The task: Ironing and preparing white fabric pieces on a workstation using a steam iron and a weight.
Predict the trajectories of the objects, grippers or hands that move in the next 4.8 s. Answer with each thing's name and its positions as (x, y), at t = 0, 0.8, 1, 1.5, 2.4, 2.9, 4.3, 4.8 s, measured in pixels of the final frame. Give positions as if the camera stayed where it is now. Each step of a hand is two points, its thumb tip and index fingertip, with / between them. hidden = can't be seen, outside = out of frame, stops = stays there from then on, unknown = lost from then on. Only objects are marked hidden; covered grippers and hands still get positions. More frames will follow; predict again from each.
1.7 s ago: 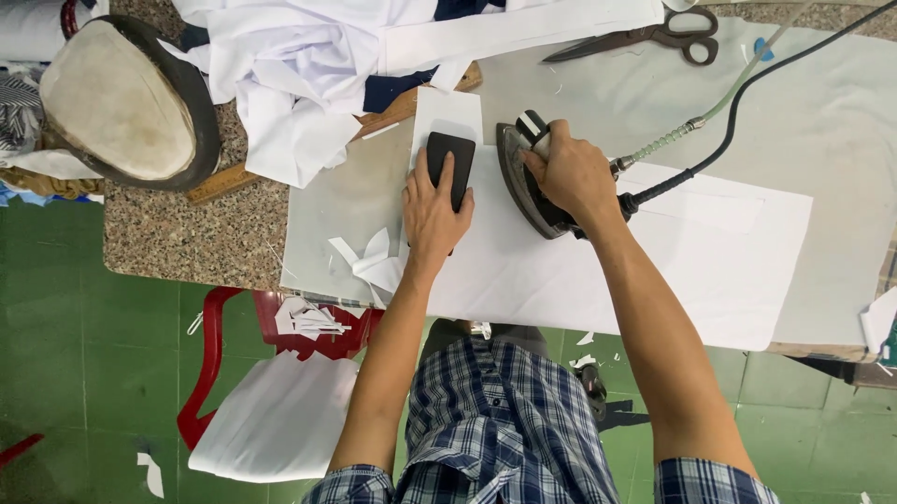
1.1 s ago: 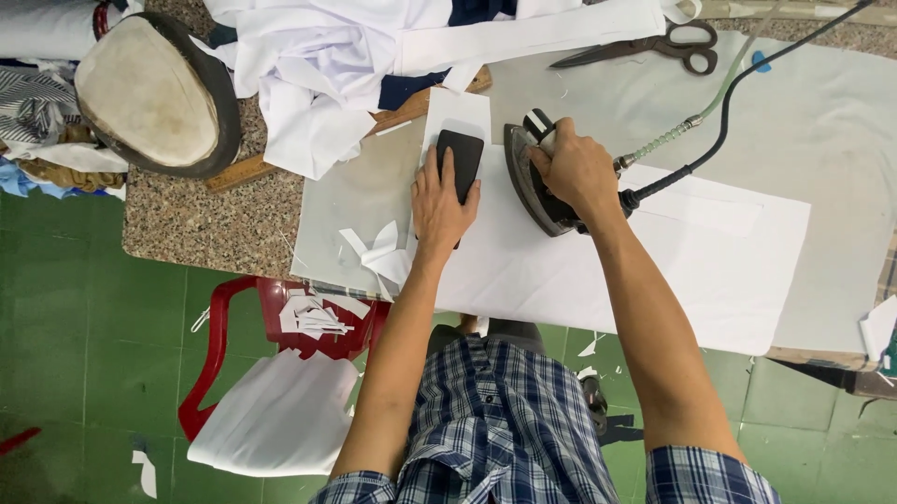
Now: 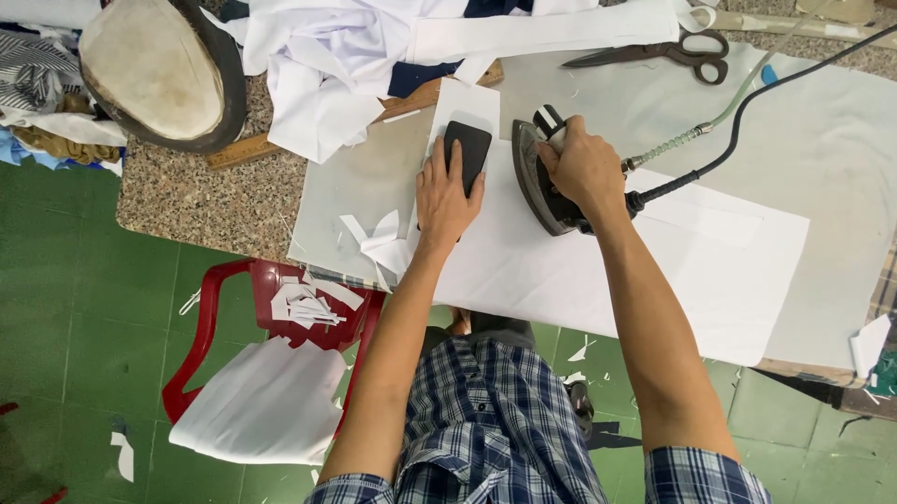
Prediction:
steam iron: (556, 178) (556, 178) (558, 178) (559, 178) (556, 176) (563, 180) (738, 231) (738, 231)
black rectangular weight: (458, 175) (459, 176) (459, 175) (460, 175) (459, 175) (457, 177) (580, 181) (583, 181)
left hand: (481, 172)/(456, 141) (481, 172)/(457, 141) (482, 171)/(457, 140) (482, 172)/(458, 141) (483, 172)/(457, 139) (477, 184)/(457, 149) (563, 208)/(604, 165) (566, 201)/(605, 166)
right hand: (540, 147)/(569, 140) (540, 151)/(570, 140) (541, 151)/(571, 140) (542, 149)/(569, 140) (578, 227)/(584, 161) (544, 150)/(569, 133) (703, 226)/(723, 209) (698, 226)/(719, 211)

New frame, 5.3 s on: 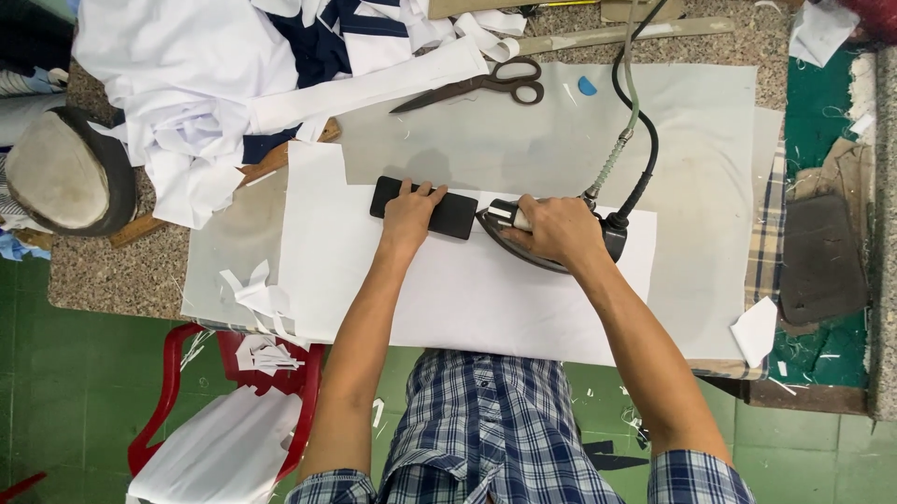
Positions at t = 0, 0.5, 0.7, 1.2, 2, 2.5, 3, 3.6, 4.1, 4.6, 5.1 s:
steam iron: (548, 234) (546, 233) (546, 232) (544, 232) (457, 214) (444, 209) (532, 218) (540, 222) (511, 217) (374, 201) (371, 194)
black rectangular weight: (423, 209) (422, 208) (423, 208) (398, 206) (318, 220) (317, 221) (321, 223) (419, 213) (285, 221) (271, 224) (272, 222)
left hand: (414, 232)/(443, 190) (416, 235)/(443, 191) (417, 234)/(442, 190) (401, 231)/(413, 185) (341, 227)/(307, 205) (344, 226)/(307, 204) (348, 228)/(311, 205) (430, 236)/(442, 199) (311, 228)/(278, 206) (298, 226)/(260, 209) (300, 227)/(261, 207)
right hand: (508, 234)/(531, 218) (509, 236)/(531, 218) (508, 234)/(530, 218) (514, 235)/(529, 215) (432, 224)/(439, 195) (416, 222)/(433, 201) (508, 232)/(518, 203) (577, 253)/(555, 212) (494, 232)/(502, 204) (346, 211)/(361, 184) (342, 201)/(366, 183)

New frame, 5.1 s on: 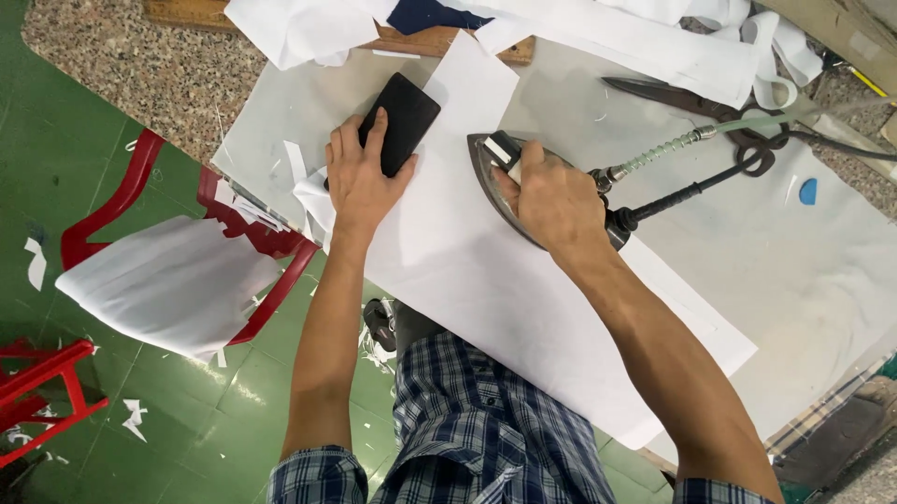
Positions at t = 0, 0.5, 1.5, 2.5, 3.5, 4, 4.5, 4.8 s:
steam iron: (535, 190) (570, 246) (678, 334) (719, 361) (808, 420) (812, 427) (662, 310) (629, 300)
black rectangular weight: (385, 133) (414, 170) (558, 240) (642, 299) (741, 383) (618, 270) (518, 211) (539, 300)
left hand: (412, 154)/(385, 110) (429, 174)/(415, 129) (507, 237)/(552, 195) (578, 289)/(624, 263) (680, 367)/(723, 356) (569, 262)/(593, 224) (497, 202)/(485, 165) (607, 367)/(608, 357)
right hand: (498, 177)/(535, 170) (535, 234)/(567, 224) (638, 325)/(668, 311) (720, 329)/(729, 341) (844, 402)/(863, 412) (839, 409)/(864, 403) (631, 303)/(648, 277) (590, 297)/(620, 280)

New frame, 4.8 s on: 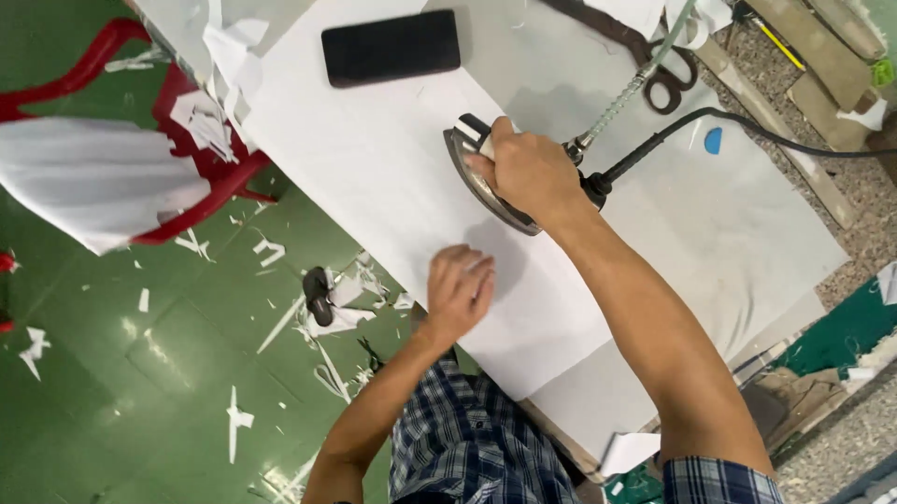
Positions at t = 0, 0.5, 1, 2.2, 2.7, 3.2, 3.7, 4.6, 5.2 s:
steam iron: (512, 176) (554, 220) (551, 220) (603, 278) (609, 281) (616, 275) (611, 274) (606, 295) (606, 299)
black rectangular weight: (391, 48) (391, 48) (391, 48) (391, 48) (400, 48) (415, 35) (539, 155) (588, 196) (583, 199)
left hand: (494, 276)/(495, 263) (618, 311)/(605, 285) (627, 301)/(608, 272) (541, 315)/(541, 291) (425, 87)/(398, 38) (404, 92)/(400, 35) (486, 186)/(527, 181) (520, 226)/(564, 214) (520, 227)/(563, 215)
right hand: (470, 162)/(505, 155) (517, 200)/(554, 196) (518, 200)/(550, 194) (575, 255)/(611, 258) (579, 269)/(617, 260) (583, 267)/(610, 253) (630, 240)/(647, 268) (656, 268)/(642, 307) (642, 266)/(641, 305)

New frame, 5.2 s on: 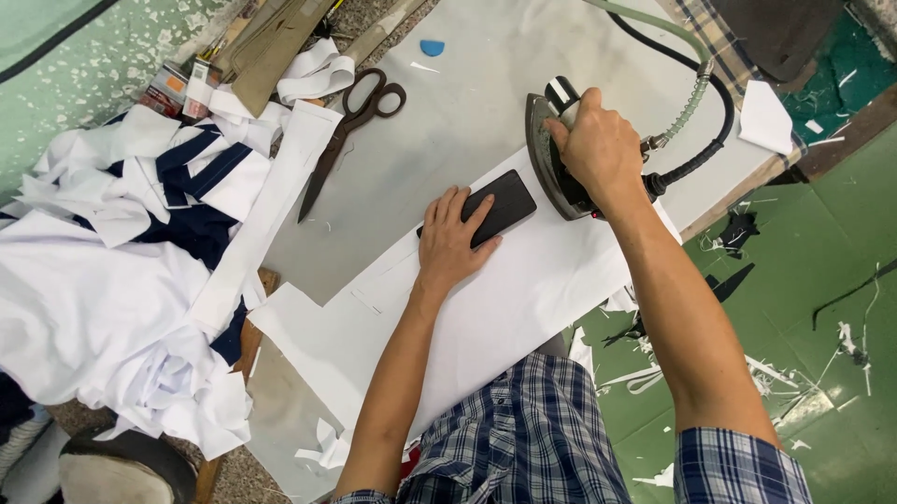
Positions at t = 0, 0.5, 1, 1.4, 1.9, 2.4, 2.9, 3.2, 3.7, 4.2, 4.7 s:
steam iron: (577, 155) (600, 144) (698, 65) (715, 52) (689, 69) stops
black rectangular weight: (476, 216) (492, 214) (583, 148) stops
left hand: (499, 234)/(491, 196) (510, 233)/(505, 197) (597, 153)/(565, 130) stops
right hand: (548, 120)/(588, 121) (573, 137)/(598, 121) (664, 46)/(705, 19) (738, 88)/(747, 35) (671, 43)/(700, 15) stops

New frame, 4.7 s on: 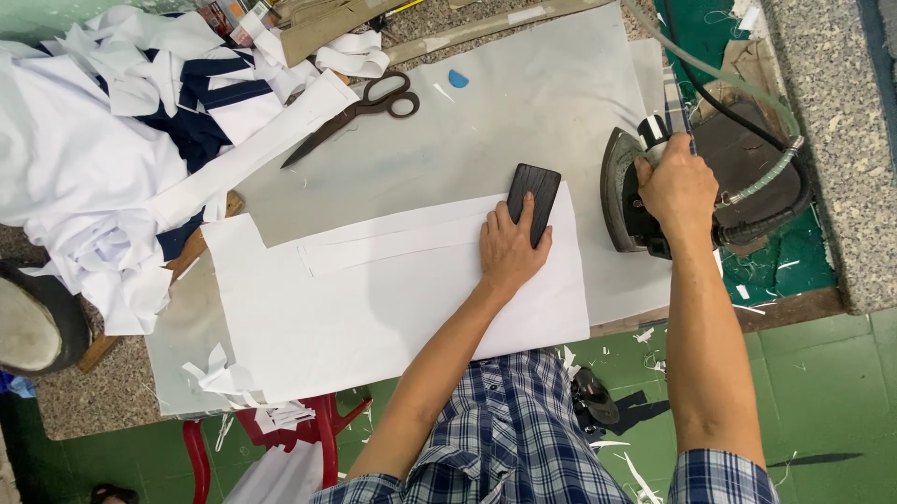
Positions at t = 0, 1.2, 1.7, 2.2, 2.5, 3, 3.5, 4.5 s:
steam iron: (649, 192) (649, 191) (649, 191) (647, 193) (630, 210) (512, 272) (366, 255) (416, 249)
black rectangular weight: (527, 216) (526, 216) (527, 217) (522, 219) (512, 220) (382, 246) (244, 312) (243, 322)
left hand: (549, 227)/(528, 196) (549, 228)/(528, 197) (548, 228)/(528, 197) (551, 233)/(527, 197) (520, 243)/(526, 204) (377, 275)/(395, 241) (257, 319)/(223, 297) (339, 295)/(313, 279)
right hand: (642, 163)/(673, 155) (641, 164)/(672, 156) (641, 165)/(671, 159) (631, 164)/(664, 157) (618, 183)/(649, 173) (494, 264)/(516, 244) (351, 263)/(351, 247) (436, 258)/(409, 229)

